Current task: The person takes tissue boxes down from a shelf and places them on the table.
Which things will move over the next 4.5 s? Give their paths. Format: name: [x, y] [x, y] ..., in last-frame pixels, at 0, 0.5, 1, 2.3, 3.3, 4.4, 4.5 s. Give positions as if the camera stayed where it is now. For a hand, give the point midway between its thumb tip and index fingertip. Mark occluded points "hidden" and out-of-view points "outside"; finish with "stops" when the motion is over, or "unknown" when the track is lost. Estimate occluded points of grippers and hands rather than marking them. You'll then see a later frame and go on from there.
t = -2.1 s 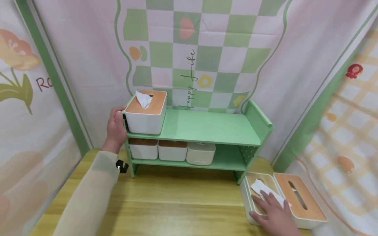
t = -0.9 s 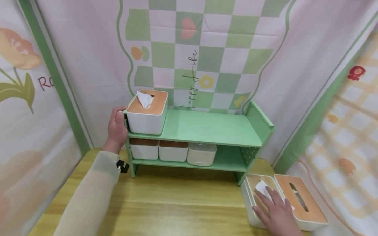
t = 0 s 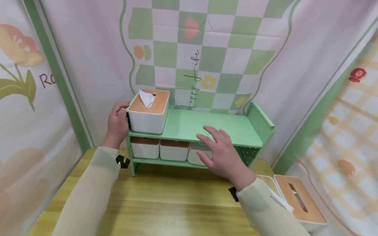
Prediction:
white tissue box with wooden lid: [149, 111] [149, 111] [149, 111] [151, 110] [165, 112] [189, 114] [190, 115]
right hand: [205, 144] [177, 124] [158, 118] [158, 117] [166, 120] [191, 121] [193, 122]

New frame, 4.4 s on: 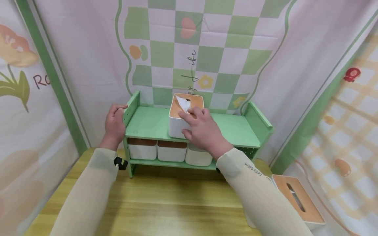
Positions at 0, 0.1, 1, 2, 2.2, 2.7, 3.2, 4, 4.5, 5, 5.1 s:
white tissue box with wooden lid: [186, 115] [188, 115] [197, 121] [198, 121] [198, 122] [201, 124] [202, 127] [206, 129] [214, 133] [220, 148] [221, 152]
right hand: [188, 122] [190, 122] [198, 129] [225, 129] [224, 126] [224, 128] [225, 127] [229, 127] [238, 132] [246, 149] [247, 154]

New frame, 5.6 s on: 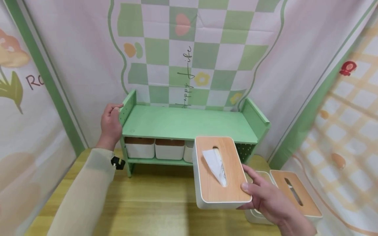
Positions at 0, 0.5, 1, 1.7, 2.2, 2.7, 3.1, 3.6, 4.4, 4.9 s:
white tissue box with wooden lid: [220, 172] [217, 192] [213, 204] [216, 207] [219, 207] [219, 206] [220, 200] [226, 193] stops
right hand: [247, 173] [243, 193] [238, 206] [240, 212] [240, 211] [222, 223] [226, 216] [231, 206] [254, 176] [286, 125]

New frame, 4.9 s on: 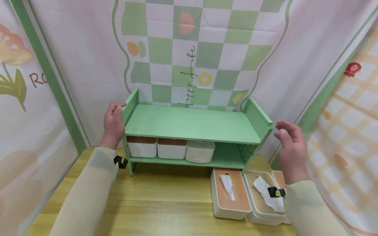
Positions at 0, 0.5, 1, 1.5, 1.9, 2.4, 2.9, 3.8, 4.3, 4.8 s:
left hand: [130, 106] [130, 106] [130, 106] [130, 106] [129, 108] [129, 108] [129, 106] [179, 146] [208, 164] [211, 159]
right hand: [289, 126] [279, 115] [274, 114] stops

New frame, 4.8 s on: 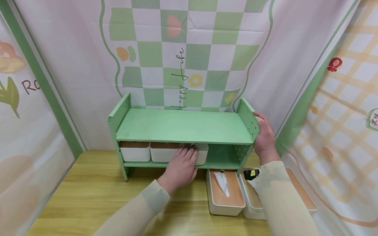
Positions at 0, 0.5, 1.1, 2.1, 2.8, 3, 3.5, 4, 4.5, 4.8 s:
all-white tissue box: [197, 154] [197, 155] [196, 157] [195, 158] [195, 160] [195, 160] [196, 161] [196, 162] [197, 166] [199, 168]
left hand: [205, 159] [207, 159] [208, 164] [187, 161] [191, 161] [191, 160] [192, 160] [192, 160] [195, 166] [197, 170]

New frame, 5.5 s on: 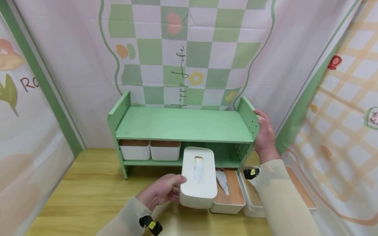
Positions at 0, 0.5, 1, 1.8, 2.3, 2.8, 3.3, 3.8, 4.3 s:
all-white tissue box: [198, 176] [190, 191] [184, 199] [179, 198] [181, 198] [182, 197] [181, 197] [182, 196] [185, 193]
left hand: [195, 181] [187, 196] [180, 204] [177, 207] [179, 207] [178, 204] [177, 201] [185, 203] [188, 201]

